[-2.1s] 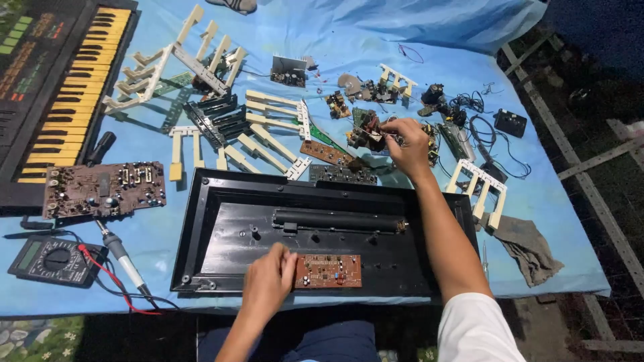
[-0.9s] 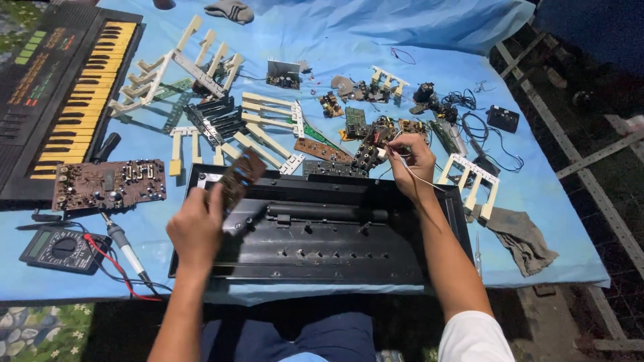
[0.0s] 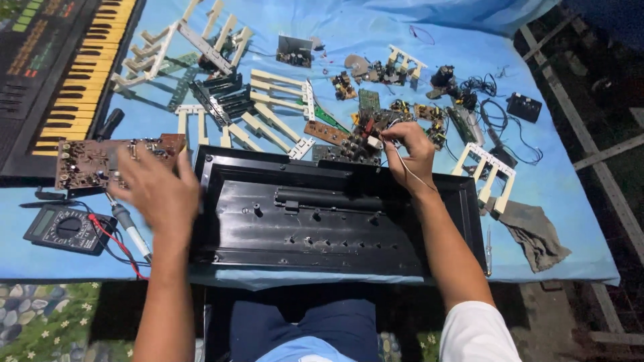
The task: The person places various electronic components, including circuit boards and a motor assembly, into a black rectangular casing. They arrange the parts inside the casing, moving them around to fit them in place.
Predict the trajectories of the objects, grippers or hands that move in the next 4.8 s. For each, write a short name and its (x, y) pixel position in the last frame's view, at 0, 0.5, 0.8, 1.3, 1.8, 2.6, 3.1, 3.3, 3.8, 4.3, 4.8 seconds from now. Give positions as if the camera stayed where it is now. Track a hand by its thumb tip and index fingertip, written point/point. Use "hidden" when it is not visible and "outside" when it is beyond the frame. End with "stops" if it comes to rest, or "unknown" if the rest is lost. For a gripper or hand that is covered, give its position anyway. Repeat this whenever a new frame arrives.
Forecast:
small rectangular brown circuit board: (172, 147) (162, 169) stops
irregular brown circuit board with black jacks: (366, 139) (328, 162) (313, 171) (309, 172) (308, 169) (287, 166) (278, 176) (290, 178) (300, 184) (304, 185) (310, 189)
long white wire with connector: (406, 169) (379, 183) (351, 173) (347, 174) (344, 178) (355, 176) (409, 130) (397, 142) stops
short white wire: hidden hidden hidden hidden hidden hidden hidden (325, 166) (334, 170) (341, 171) (353, 172)
left hand: (183, 150)/(139, 145) (329, 182)/(332, 186) (301, 174)/(308, 180) (294, 174)/(300, 186) (289, 170)/(299, 188) (279, 176)/(286, 184) (258, 168)/(279, 179) (271, 173)/(293, 186) (284, 183)/(302, 191) (283, 185)/(302, 197) (288, 188)/(304, 200)
right hand: (386, 137)/(385, 134) (346, 163)/(347, 157) (350, 177)/(348, 168) (364, 168)/(361, 165) (352, 192)/(363, 161) (370, 198)/(367, 198) (431, 136)/(441, 128) (398, 154)/(406, 137) (323, 194)/(326, 184) (326, 195)/(329, 188) (337, 193)/(334, 190)

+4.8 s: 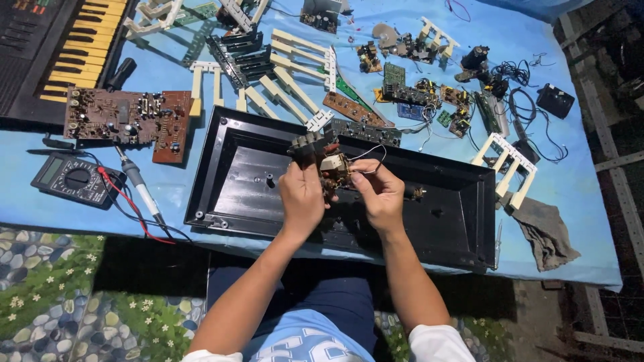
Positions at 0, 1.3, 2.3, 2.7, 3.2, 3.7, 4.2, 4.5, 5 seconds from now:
irregular brown circuit board with black jacks: (326, 164) (335, 167) (346, 179) (345, 182) (335, 182) (336, 182) (334, 183) (333, 181) (320, 176)
short white wire: (373, 151) (374, 154) (395, 163) (386, 157) (370, 157) (368, 159) (358, 171) (361, 172) (363, 168)
left hand: (303, 161)/(318, 175) (317, 163)/(330, 178) (334, 182)/(347, 184) (329, 172)/(344, 193) (316, 171)/(336, 185) (318, 169)/(336, 185) (315, 176)/(329, 190) (318, 174)/(332, 190) (305, 167)/(317, 192)
right hand: (355, 171)/(352, 168) (358, 178)/(360, 164) (371, 172)/(369, 173) (373, 171)/(364, 174) (408, 166)/(398, 163) (386, 165)/(386, 154) (363, 172)/(360, 165) (369, 166)/(367, 166) (384, 162)/(392, 143)

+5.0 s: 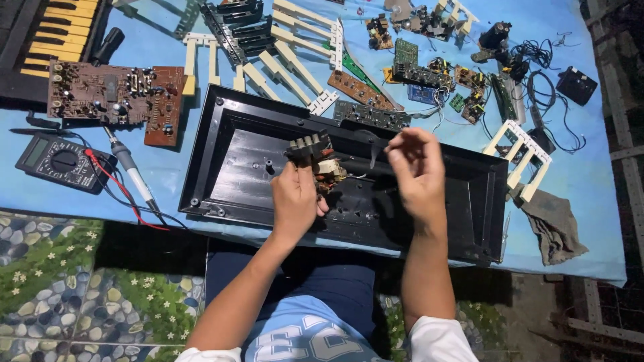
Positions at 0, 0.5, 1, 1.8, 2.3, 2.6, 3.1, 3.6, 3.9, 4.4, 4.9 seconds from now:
irregular brown circuit board with black jacks: (323, 166) (315, 167) (259, 156) (313, 172) (322, 170) (326, 167) (297, 173) (319, 190) (318, 199) (320, 198) (332, 187)
short white wire: (370, 158) (370, 172) hidden hidden hidden hidden hidden hidden hidden hidden hidden
left hand: (307, 156)/(320, 182) (296, 159)/(312, 177) (238, 153)/(255, 165) (298, 162)/(312, 176) (305, 160)/(320, 176) (306, 154)/(324, 172) (279, 161)/(295, 176) (307, 175)/(315, 196) (307, 183)/(312, 206) (308, 185)/(317, 200) (316, 190)/(317, 180)
right hand: (394, 152)/(403, 132) (370, 183)/(369, 178) (540, 136)/(533, 143) (350, 173)/(347, 161) (374, 165)/(370, 165) (394, 153)/(381, 168) (526, 141)/(562, 144) (341, 233)/(349, 164) (329, 226)/(341, 170) (322, 222)/(341, 169) (329, 205)/(349, 189)

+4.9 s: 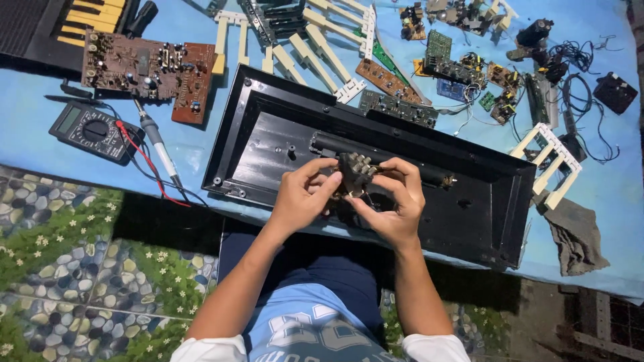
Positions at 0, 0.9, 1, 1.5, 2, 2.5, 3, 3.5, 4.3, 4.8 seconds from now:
irregular brown circuit board with black jacks: (354, 176) (358, 188) (356, 191) (463, 208) (488, 224) (494, 224) (452, 216) (432, 206) (429, 208) (435, 211)
left hand: (338, 177)/(340, 168) (333, 168)/(347, 161) (329, 170)/(344, 162) (231, 147)/(229, 136) (249, 162)/(253, 158) (248, 162)/(253, 160) stops
right hand: (350, 193)/(372, 179) (341, 196)/(363, 169) (336, 202)/(366, 177) (460, 215)/(472, 206) (492, 225)/(500, 231) (497, 224)/(511, 225) (460, 216)/(479, 217) (439, 205)/(457, 206) (458, 204)/(450, 208) (461, 221)/(464, 213)

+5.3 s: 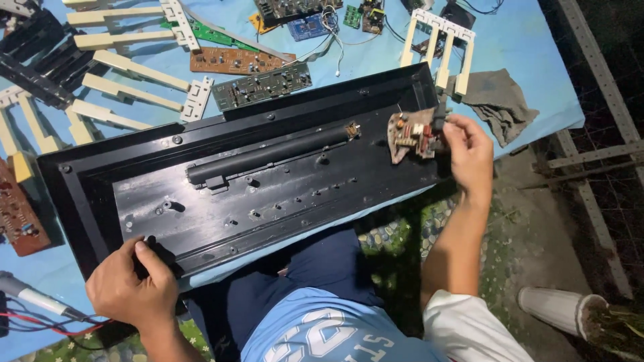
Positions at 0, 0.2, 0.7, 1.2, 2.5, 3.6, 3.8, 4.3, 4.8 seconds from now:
irregular brown circuit board with black jacks: (416, 134) (417, 122) (395, 132) stops
right hand: (449, 126)/(446, 119) (445, 118)/(447, 117) (417, 146)/(422, 156) (399, 152)/(410, 143) (401, 144)/(411, 125) (411, 153)/(422, 131) (410, 155)/(430, 130) (443, 159)/(448, 145) (418, 153)/(429, 135)

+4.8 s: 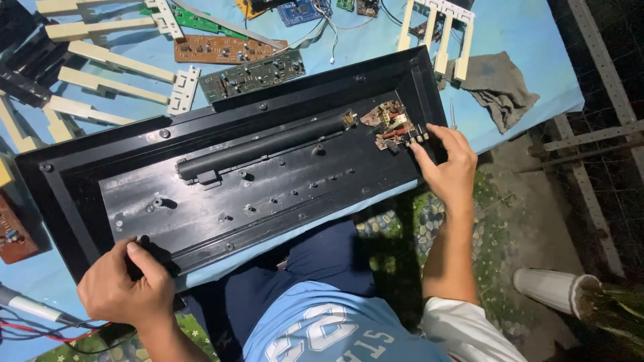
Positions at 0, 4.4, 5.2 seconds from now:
irregular brown circuit board with black jacks: (393, 127) (395, 110) (395, 110)
green circuit board with black and yellow components: hidden outside (131, 221)
left hand: (125, 249)/(137, 243) (141, 247)/(152, 248) (84, 235)/(113, 191)
right hand: (415, 145)/(426, 125) outside (161, 254)/(115, 208)

